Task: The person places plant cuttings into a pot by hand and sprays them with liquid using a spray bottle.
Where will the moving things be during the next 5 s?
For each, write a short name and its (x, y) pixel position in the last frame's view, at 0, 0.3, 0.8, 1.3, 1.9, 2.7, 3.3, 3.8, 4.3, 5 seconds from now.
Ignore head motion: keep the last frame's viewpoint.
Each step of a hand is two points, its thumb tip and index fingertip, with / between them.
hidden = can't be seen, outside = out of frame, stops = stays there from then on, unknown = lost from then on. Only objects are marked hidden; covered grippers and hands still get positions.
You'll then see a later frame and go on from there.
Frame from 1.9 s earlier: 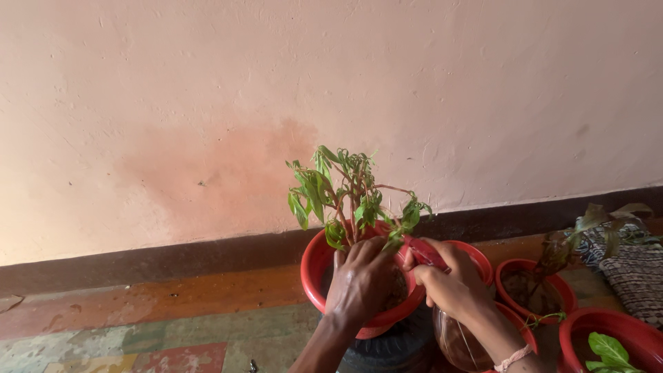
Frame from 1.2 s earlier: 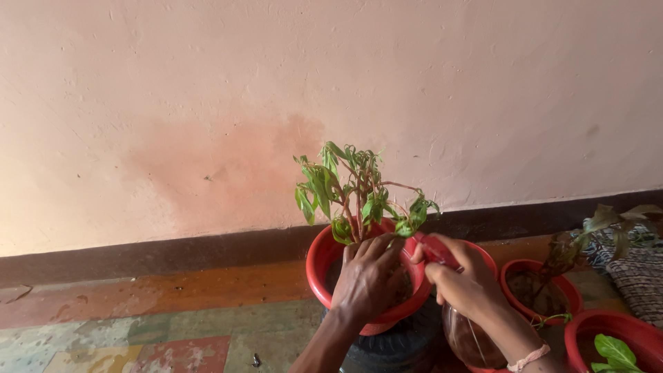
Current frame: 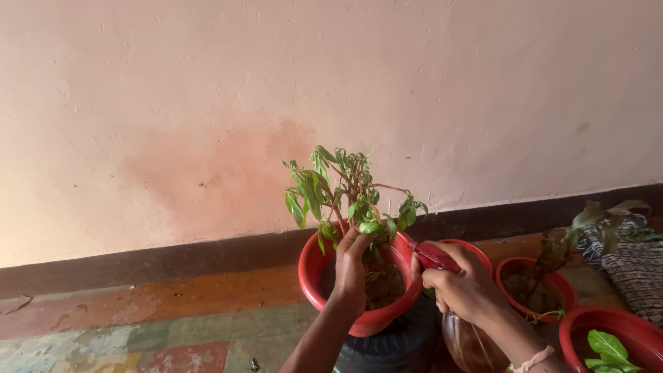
spray bottle with red trigger head: (460, 313) (466, 309) (476, 314) (480, 316) (474, 315) (451, 304) (448, 303) (454, 298) (454, 298) (469, 301)
wilted leafy plant with reddish stems: (350, 199) (350, 201) (351, 204) (382, 207) (381, 199) (366, 199) (363, 198) (364, 197) (365, 198) (375, 205)
left hand: (369, 229)/(380, 228) (389, 241)/(389, 251) (413, 303)/(402, 289) (406, 297)/(401, 288) (407, 235)/(409, 235) (356, 218)/(364, 217) (351, 216)/(366, 218) (352, 217)/(369, 220) (357, 218)/(367, 230) (412, 308)/(398, 294)
right hand: (426, 277)/(417, 274) (434, 267)/(429, 269) (438, 274)/(433, 274) (441, 273)/(435, 273) (438, 289)/(428, 282) (422, 281)/(417, 283) (420, 283)/(414, 283) (427, 275)/(422, 278) (427, 278)/(422, 277) (440, 275)/(436, 276)

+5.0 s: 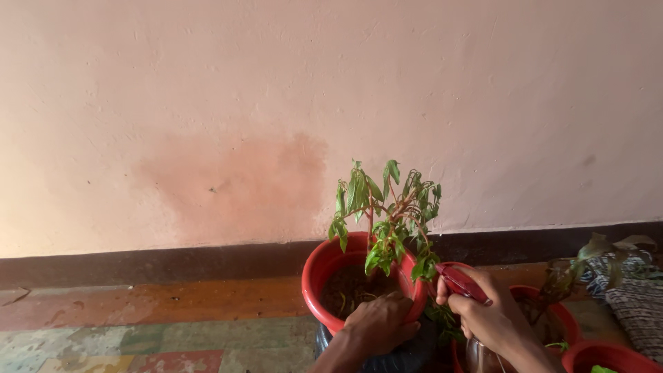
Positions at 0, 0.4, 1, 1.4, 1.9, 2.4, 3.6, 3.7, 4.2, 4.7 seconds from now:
spray bottle with red trigger head: (479, 323) (479, 328) (474, 324) (463, 320) (431, 320) (441, 313) (431, 315) (433, 315) (444, 311) (441, 312)
wilted leafy plant with reddish stems: (386, 220) (417, 245) (419, 239) (343, 223) (356, 221) (339, 220) (339, 218) (341, 217) stops
left hand: (418, 327)/(404, 311) (367, 352)/(374, 322) (397, 273)/(397, 257) (341, 251)/(334, 245) (329, 253)/(334, 253) (371, 283)/(358, 244) (360, 257)/(335, 228) (364, 263)/(336, 228) (359, 261)/(336, 231) (351, 247)/(338, 247)
right hand: (450, 295)/(445, 296) (449, 296)/(447, 299) (441, 304)/(439, 305) (440, 308)/(434, 307) (401, 301)/(394, 292) (414, 293)/(411, 294) (402, 299)/(396, 297) (403, 300)/(397, 296) (416, 290)/(414, 292) (408, 291)/(408, 295)

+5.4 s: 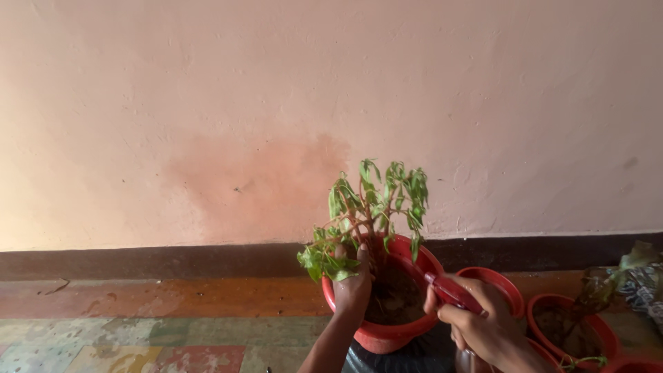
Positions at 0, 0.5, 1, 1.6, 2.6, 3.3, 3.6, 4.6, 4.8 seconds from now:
spray bottle with red trigger head: (466, 325) (466, 326) (473, 322) (472, 324) (488, 332) (498, 338) (494, 340) (473, 326) (478, 330)
large red plastic pot: (383, 293) (383, 293) (383, 293) (383, 293) (383, 293) (372, 297) stops
wilted leafy plant with reddish stems: (368, 219) (369, 222) (369, 225) (366, 226) (364, 224) (396, 223) stops
left hand: (365, 248)/(360, 245) (367, 252)/(370, 257) (380, 255)/(366, 244) (381, 255)/(370, 248) (427, 305)/(422, 300) (386, 327)/(383, 316) (426, 278)/(403, 247) (388, 243)/(404, 244) (387, 243)/(403, 244)
right hand: (439, 308)/(435, 311) (439, 312)/(435, 312) (447, 308)/(443, 306) (443, 309)/(440, 309) (459, 310)/(456, 312) (463, 310)/(460, 311) (458, 314)/(454, 315) (444, 296)/(442, 295) (447, 314)/(448, 316)

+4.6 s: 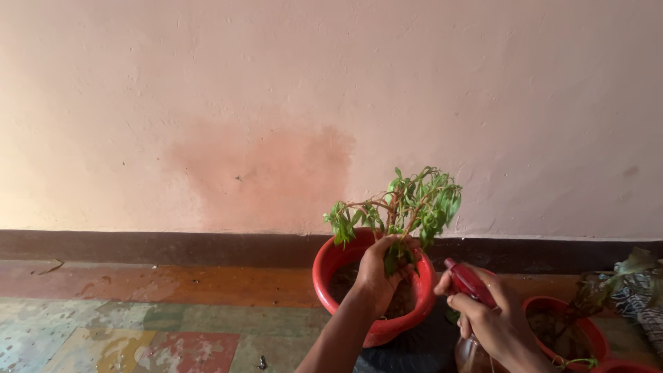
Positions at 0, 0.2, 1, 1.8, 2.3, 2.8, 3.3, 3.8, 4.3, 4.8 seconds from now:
spray bottle with red trigger head: (474, 319) (479, 324) (487, 325) (498, 322) (499, 323) (499, 326) (497, 345) (485, 350) (453, 328) (434, 302)
large red plastic pot: (374, 287) (374, 287) (374, 287) (374, 287) (374, 287) (372, 284) (363, 278) (373, 280) stops
wilted leafy plant with reddish stems: (402, 212) (402, 211) (402, 210) (396, 210) (400, 214) (402, 216) (420, 230) (424, 241) (364, 215) (346, 213)
left hand: (392, 236)/(408, 238) (391, 236)/(406, 237) (408, 246)/(409, 235) (417, 241)/(416, 239) (432, 275)/(407, 265) (423, 320)/(418, 302) (414, 280)/(388, 256) (426, 279)/(416, 235) (365, 235)/(365, 234) (355, 246)/(352, 229)
right hand: (447, 289)/(445, 288) (449, 307)/(449, 309) (458, 298)/(455, 297) (471, 295)/(466, 293) (470, 295)/(465, 294) (469, 299)/(464, 296) (463, 304)/(455, 300) (456, 316)/(451, 286) (433, 308)/(426, 298) (411, 288)/(404, 286)

